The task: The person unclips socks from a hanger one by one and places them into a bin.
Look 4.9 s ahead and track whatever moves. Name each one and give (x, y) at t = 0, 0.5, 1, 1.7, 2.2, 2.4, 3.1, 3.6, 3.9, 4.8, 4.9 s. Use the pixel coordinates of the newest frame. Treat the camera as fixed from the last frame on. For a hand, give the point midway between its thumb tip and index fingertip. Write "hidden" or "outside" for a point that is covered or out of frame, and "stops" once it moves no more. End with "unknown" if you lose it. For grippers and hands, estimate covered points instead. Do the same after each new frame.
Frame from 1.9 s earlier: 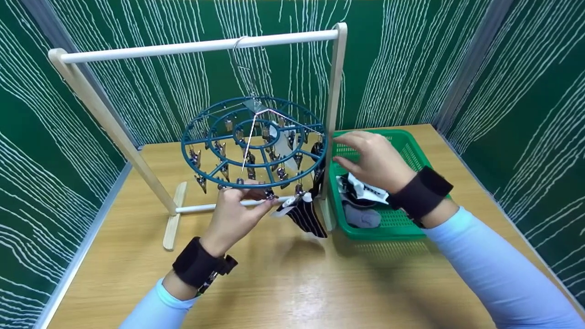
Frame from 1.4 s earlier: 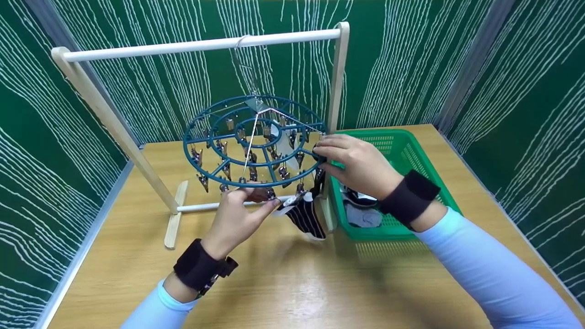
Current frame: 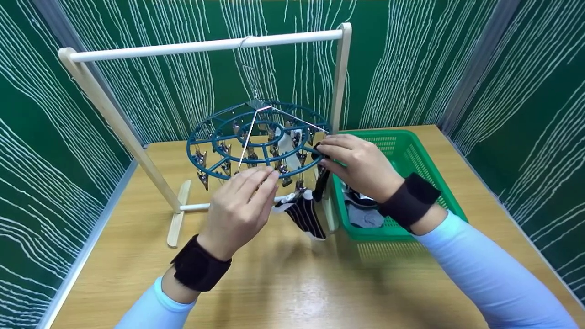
black and white striped sock: (303, 214) (303, 214) (303, 214) (303, 214) (303, 214) (303, 214) (303, 214) (303, 214) (303, 214) (285, 222) (286, 223)
left hand: (288, 177) (272, 176) (257, 176) (258, 177) (280, 192) (288, 193) stops
right hand: (330, 153) (327, 158) (323, 158) (322, 162) (322, 161) (322, 161) (328, 165) (323, 200) (312, 217) (302, 226) (302, 226)

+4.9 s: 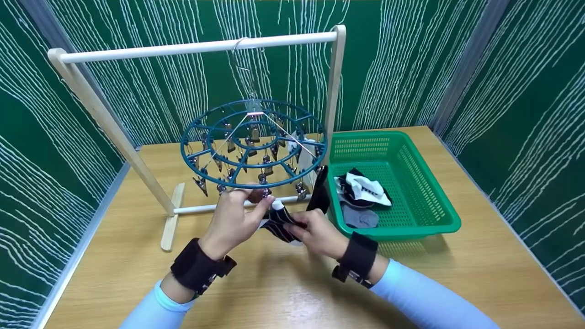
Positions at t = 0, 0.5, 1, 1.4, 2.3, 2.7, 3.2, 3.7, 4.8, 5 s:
black and white striped sock: (282, 224) (281, 226) (297, 237) (314, 226) (362, 175) (369, 163) (364, 167) (349, 181) (354, 193) (354, 193)
left hand: (284, 195) (282, 196) (280, 195) (280, 197) (280, 195) (279, 194) (278, 194) (275, 192) (273, 197) (272, 198)
right hand: (297, 227) (297, 230) (309, 223) (325, 209) (375, 155) (387, 146) (382, 159) (370, 185) (351, 150) (344, 151)

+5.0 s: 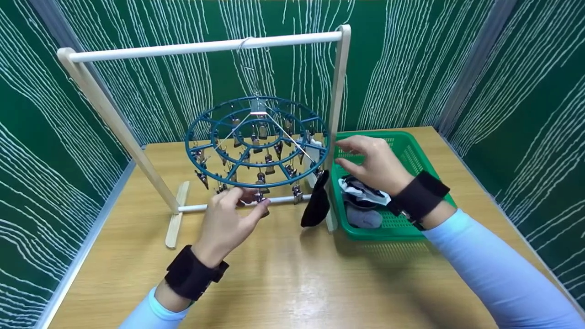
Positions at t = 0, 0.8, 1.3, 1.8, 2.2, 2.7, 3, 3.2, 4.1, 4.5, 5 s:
left hand: (276, 197) (277, 199) (281, 181) (265, 180) (248, 178) (228, 172) (222, 168) (221, 167) (268, 197) (279, 198) (288, 199)
right hand: (348, 151) (335, 152) (332, 156) (325, 164) (328, 157) (328, 158) (325, 160) stops

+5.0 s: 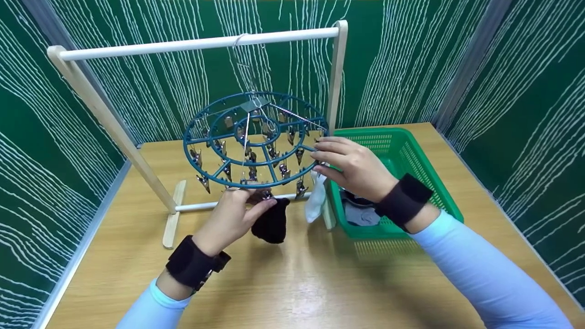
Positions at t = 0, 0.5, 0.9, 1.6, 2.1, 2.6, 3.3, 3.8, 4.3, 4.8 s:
black sock: (271, 222) (271, 222) (271, 222) (273, 222) (273, 225) (275, 232) (287, 232) (309, 233) (353, 214) (370, 169)
right hand: (325, 161) (339, 172) (322, 202) (289, 220) (287, 221) (294, 237) (308, 240) (328, 238) (366, 196) (382, 154)

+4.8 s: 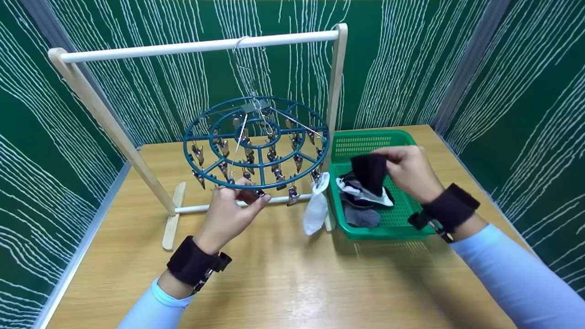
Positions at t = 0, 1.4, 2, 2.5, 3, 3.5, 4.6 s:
black sock: (369, 172) (357, 186) (359, 197) stops
left hand: (278, 195) (280, 194) (273, 199) (284, 192) (279, 182) (254, 178) (266, 190)
right hand: (381, 156) (375, 181) (351, 153) (332, 155) (327, 158) (326, 151) (321, 154)

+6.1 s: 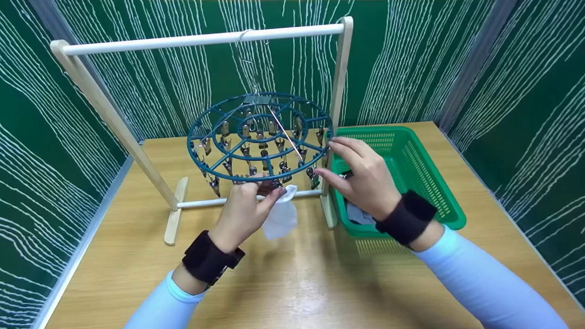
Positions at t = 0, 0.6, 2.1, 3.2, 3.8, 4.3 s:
white sock: (281, 217) (281, 217) (290, 220) (338, 202) (372, 156) (365, 161)
left hand: (294, 187) (293, 185) (290, 187) (284, 179) stops
right hand: (333, 157) (325, 194) (304, 220) (352, 188) (388, 144) (389, 158)

